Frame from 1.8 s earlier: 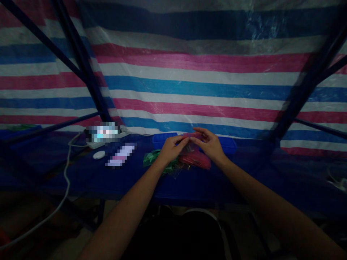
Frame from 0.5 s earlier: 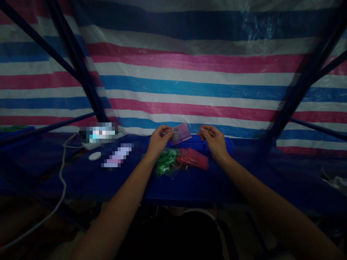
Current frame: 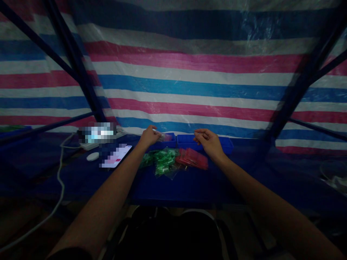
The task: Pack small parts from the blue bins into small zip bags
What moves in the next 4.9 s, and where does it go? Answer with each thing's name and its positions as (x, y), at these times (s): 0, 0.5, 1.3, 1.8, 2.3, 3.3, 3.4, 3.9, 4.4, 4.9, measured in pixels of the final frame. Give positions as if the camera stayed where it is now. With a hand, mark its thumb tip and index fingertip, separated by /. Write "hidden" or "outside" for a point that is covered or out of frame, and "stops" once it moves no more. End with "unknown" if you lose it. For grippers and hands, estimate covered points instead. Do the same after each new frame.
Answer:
pink zip bag with small parts: (192, 157) (192, 157) (189, 157) (191, 153) (189, 152) stops
left hand: (161, 135)/(157, 129) (166, 137)/(163, 139) (186, 146)/(188, 147) (190, 151)/(193, 141) (185, 146)/(189, 144) (186, 144)/(186, 137) (186, 143)/(187, 141) stops
right hand: (196, 134)/(195, 132) (185, 166)/(182, 154) (191, 157)/(187, 154) (194, 143)/(191, 139) (194, 140)/(193, 139) (192, 142)/(192, 137) stops

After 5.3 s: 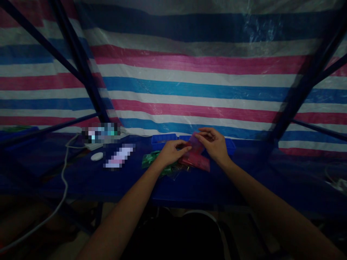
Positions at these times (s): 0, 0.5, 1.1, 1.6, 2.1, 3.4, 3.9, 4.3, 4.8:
pink zip bag with small parts: (195, 145) (193, 140) (188, 143) (188, 142) (186, 141) (190, 142) (188, 139) (185, 140) (167, 136)
left hand: (191, 148)/(192, 146) (185, 142)/(185, 137) (188, 144)/(190, 141) (186, 141)/(185, 134) (191, 147)/(191, 144) (189, 142)/(186, 129) (186, 138)/(181, 125) (186, 139)/(183, 126) (166, 135)/(161, 126)
right hand: (198, 136)/(200, 130) (197, 138)/(199, 132) (195, 138)/(199, 130) (194, 140)/(195, 135) (192, 141)/(192, 137) (196, 138)/(198, 134) (194, 140)/(196, 135) (195, 139)/(196, 134) (193, 140)/(194, 136)

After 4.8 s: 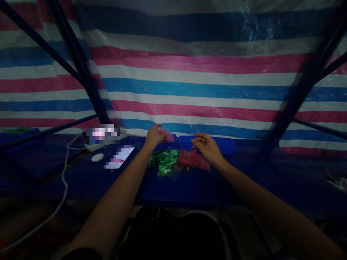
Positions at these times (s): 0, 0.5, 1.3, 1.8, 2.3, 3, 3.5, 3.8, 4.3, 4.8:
pink zip bag with small parts: (167, 136) (165, 138) hidden hidden (160, 142) stops
pink zip bag with small parts: (195, 160) (195, 160) (195, 160) (188, 158) (192, 152) (190, 148) (188, 147) (188, 144) (189, 149) (190, 147)
left hand: (166, 135)/(161, 126) (166, 138)/(162, 130) (172, 139)/(165, 147) (178, 137)/(179, 139) (194, 151)/(196, 137) (189, 141)/(187, 140) (189, 142)/(189, 138) (188, 140)/(186, 136) (189, 144)/(188, 134) (189, 144)/(187, 134)
right hand: (193, 141)/(194, 137) (191, 143)/(192, 139) (187, 165)/(185, 158) (191, 159)/(185, 157) (196, 142)/(194, 138) (193, 145)/(194, 135) (194, 144)/(194, 137) (192, 146)/(194, 137) (193, 145)/(194, 139) (195, 142)/(196, 136)

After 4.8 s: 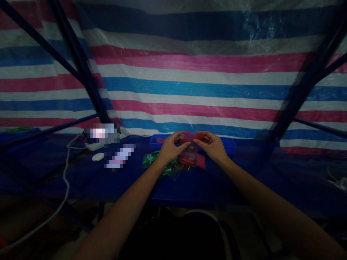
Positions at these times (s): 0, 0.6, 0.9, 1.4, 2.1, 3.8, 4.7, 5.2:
pink zip bag with small parts: (190, 147) (192, 145) (193, 146) (188, 145) (194, 145) hidden (162, 140) (162, 140)
left hand: (190, 143)/(188, 133) (191, 144)/(190, 133) (197, 150)/(196, 143) (188, 143)/(188, 143) (198, 150)/(198, 141) unknown
right hand: (195, 141)/(197, 135) (198, 138)/(202, 133) (196, 140)/(197, 134) (199, 137)/(201, 131) (199, 137)/(199, 137) (197, 139)/(197, 140) (190, 157)/(186, 157) (194, 152)/(190, 152)

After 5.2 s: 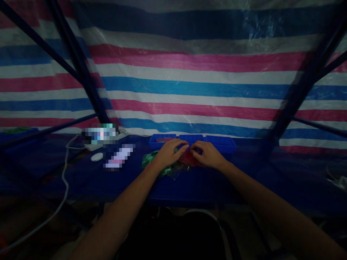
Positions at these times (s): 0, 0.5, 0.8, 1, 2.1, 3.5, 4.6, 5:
pink zip bag with small parts: (189, 156) (190, 150) (191, 149) (191, 148) (194, 142) (189, 143) (169, 137) (166, 139)
left hand: (187, 148)/(190, 145) (186, 144)/(188, 143) (187, 145)/(187, 141) (187, 145)/(187, 139) (194, 151)/(195, 144) (190, 144)/(191, 137) (167, 138)/(166, 139) (168, 137)/(166, 138)
right hand: (193, 152)/(189, 152) (192, 146)/(190, 141) (192, 144)/(192, 142) (192, 145)/(192, 142) (196, 138)/(199, 137) (196, 140)/(197, 136) (192, 149)/(192, 143) (190, 160)/(188, 156)

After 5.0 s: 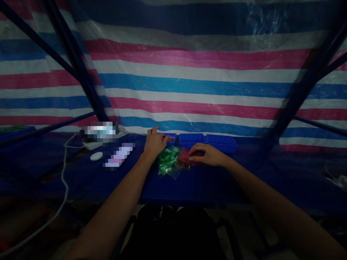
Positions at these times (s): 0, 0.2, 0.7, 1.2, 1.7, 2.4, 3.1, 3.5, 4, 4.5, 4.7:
pink zip bag with small parts: (187, 155) (186, 155) (189, 153) (188, 148) (192, 147) (190, 141) (178, 132) (166, 138) (170, 139) stops
left hand: (168, 136)/(166, 137) (169, 133)/(170, 132) (190, 149)/(194, 147) (189, 143)/(190, 140) (187, 143)/(188, 134) (187, 141)/(188, 141) (172, 131)/(168, 126) (162, 136)/(161, 129) (166, 135)/(166, 135) (172, 136)/(170, 140) (182, 144)/(184, 139)
right hand: (191, 160)/(189, 155) (191, 164)/(189, 158) (193, 155)/(191, 154) (194, 145)/(194, 140) (195, 143)/(195, 141) (196, 138)/(200, 131) (197, 138)/(196, 139) (186, 165)/(185, 153) (188, 156)/(185, 154) (193, 146)/(190, 146) (193, 145)/(191, 145)

